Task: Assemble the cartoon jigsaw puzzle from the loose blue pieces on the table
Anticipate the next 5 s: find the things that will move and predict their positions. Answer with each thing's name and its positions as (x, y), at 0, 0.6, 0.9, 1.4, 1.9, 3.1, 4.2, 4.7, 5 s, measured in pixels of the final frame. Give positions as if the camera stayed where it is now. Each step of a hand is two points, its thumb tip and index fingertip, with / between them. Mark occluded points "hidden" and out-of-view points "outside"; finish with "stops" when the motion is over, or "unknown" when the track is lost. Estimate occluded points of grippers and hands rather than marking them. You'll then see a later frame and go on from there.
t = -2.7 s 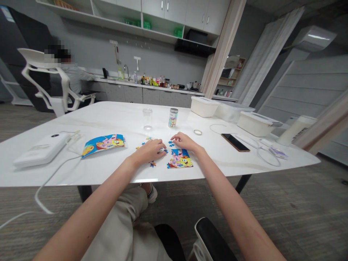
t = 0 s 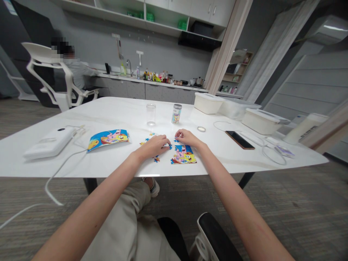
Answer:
left hand: (168, 148)/(170, 146) (168, 147)/(169, 147) (167, 145)/(168, 142) (145, 134)/(146, 136) (148, 138)/(149, 137) (142, 131)/(141, 133) (146, 139)/(146, 140) (149, 138)/(148, 139) (150, 140)/(149, 141)

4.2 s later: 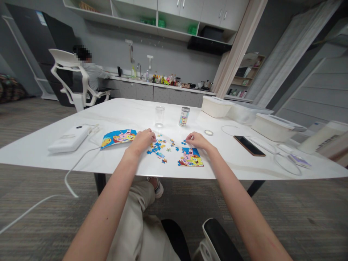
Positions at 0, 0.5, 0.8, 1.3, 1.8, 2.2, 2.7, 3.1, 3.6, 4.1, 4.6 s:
blue jigsaw piece: (157, 144) (157, 144) (157, 144) (157, 144) (157, 145) (158, 145) (179, 143) (180, 145) (175, 145) (177, 148) (178, 148)
left hand: (154, 140)/(154, 141) (157, 138)/(156, 140) (158, 140)/(157, 142) (159, 147)/(156, 146) (158, 147)/(156, 145) (159, 149)/(158, 147) (177, 143)/(176, 143) (180, 146)/(180, 147) (176, 148)/(175, 146) (175, 149)/(176, 149) (175, 149)/(177, 149)
right hand: (187, 141)/(186, 141) (186, 138)/(187, 140) (186, 138)/(186, 140) (186, 138)/(186, 140) (187, 138)/(186, 140) (186, 139)/(186, 140) (186, 138)/(186, 140) (186, 138)/(186, 140) (183, 141)/(182, 141) (180, 149)/(180, 147) (182, 150)/(181, 147)

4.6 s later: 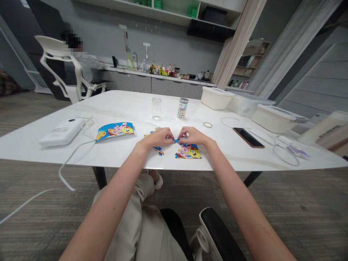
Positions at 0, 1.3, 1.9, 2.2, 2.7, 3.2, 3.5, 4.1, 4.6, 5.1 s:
left hand: (172, 142)/(174, 141) (176, 142)/(178, 143) (174, 141)/(175, 139) (174, 142)/(175, 141) (172, 140)/(173, 140) (173, 140)/(174, 140) (176, 143)/(177, 141) (176, 142)/(177, 141) (173, 142)/(174, 140) (169, 136)/(171, 137)
right hand: (179, 142)/(178, 140) (182, 142)/(181, 141) (183, 138)/(182, 139) (184, 142)/(182, 141) (181, 137)/(180, 139) (183, 132)/(185, 139) (182, 143)/(182, 141) (182, 143)/(182, 141) (183, 137)/(183, 139) (186, 133)/(182, 132)

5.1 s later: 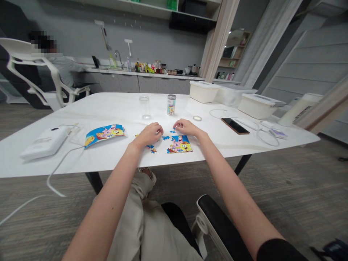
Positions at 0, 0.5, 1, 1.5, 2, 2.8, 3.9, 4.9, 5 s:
left hand: (160, 133)/(162, 134) (161, 133)/(162, 135) (157, 130)/(159, 132) (138, 127)/(139, 123) (138, 129)/(140, 127) (137, 125)/(141, 127) (142, 137)/(142, 137) (139, 133)/(141, 132) (136, 131)/(140, 130)

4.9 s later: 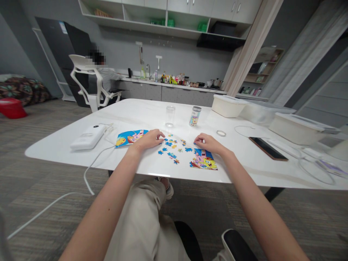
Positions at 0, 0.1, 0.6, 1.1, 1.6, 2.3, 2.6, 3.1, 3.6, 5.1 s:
blue jigsaw piece: (163, 140) (162, 138) (164, 140) (165, 138) (169, 136) (161, 172) (162, 179) (163, 193) (165, 209) (165, 209)
left hand: (163, 140)/(164, 138) (160, 137)/(163, 137) (165, 140)/(165, 141) (165, 140)/(167, 140) (167, 137)/(168, 137) (166, 140)/(167, 142) (165, 137)/(166, 137) (164, 138)/(166, 139) (164, 138)/(166, 139) (166, 152)/(166, 149)

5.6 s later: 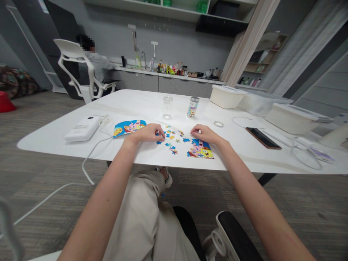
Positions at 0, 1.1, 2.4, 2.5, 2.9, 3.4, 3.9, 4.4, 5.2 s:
blue jigsaw piece: (163, 138) (167, 136) (168, 138) (168, 138) (168, 138) (169, 138) (186, 131) (190, 135) (195, 132)
left hand: (163, 140)/(164, 138) (166, 137)/(168, 133) (167, 137)/(169, 131) (167, 138)/(169, 131) (167, 138)/(169, 132) (169, 138)/(170, 133) (188, 132)/(186, 128) (178, 134)/(180, 136) (166, 126)/(167, 126)
right hand: (193, 134)/(191, 135) (194, 134)/(191, 135) (193, 134)/(191, 135) (194, 134)/(191, 135) (193, 134)/(191, 135) (192, 134)/(190, 135) (187, 134)/(186, 132) (190, 135)/(190, 134) (202, 128)/(198, 128)

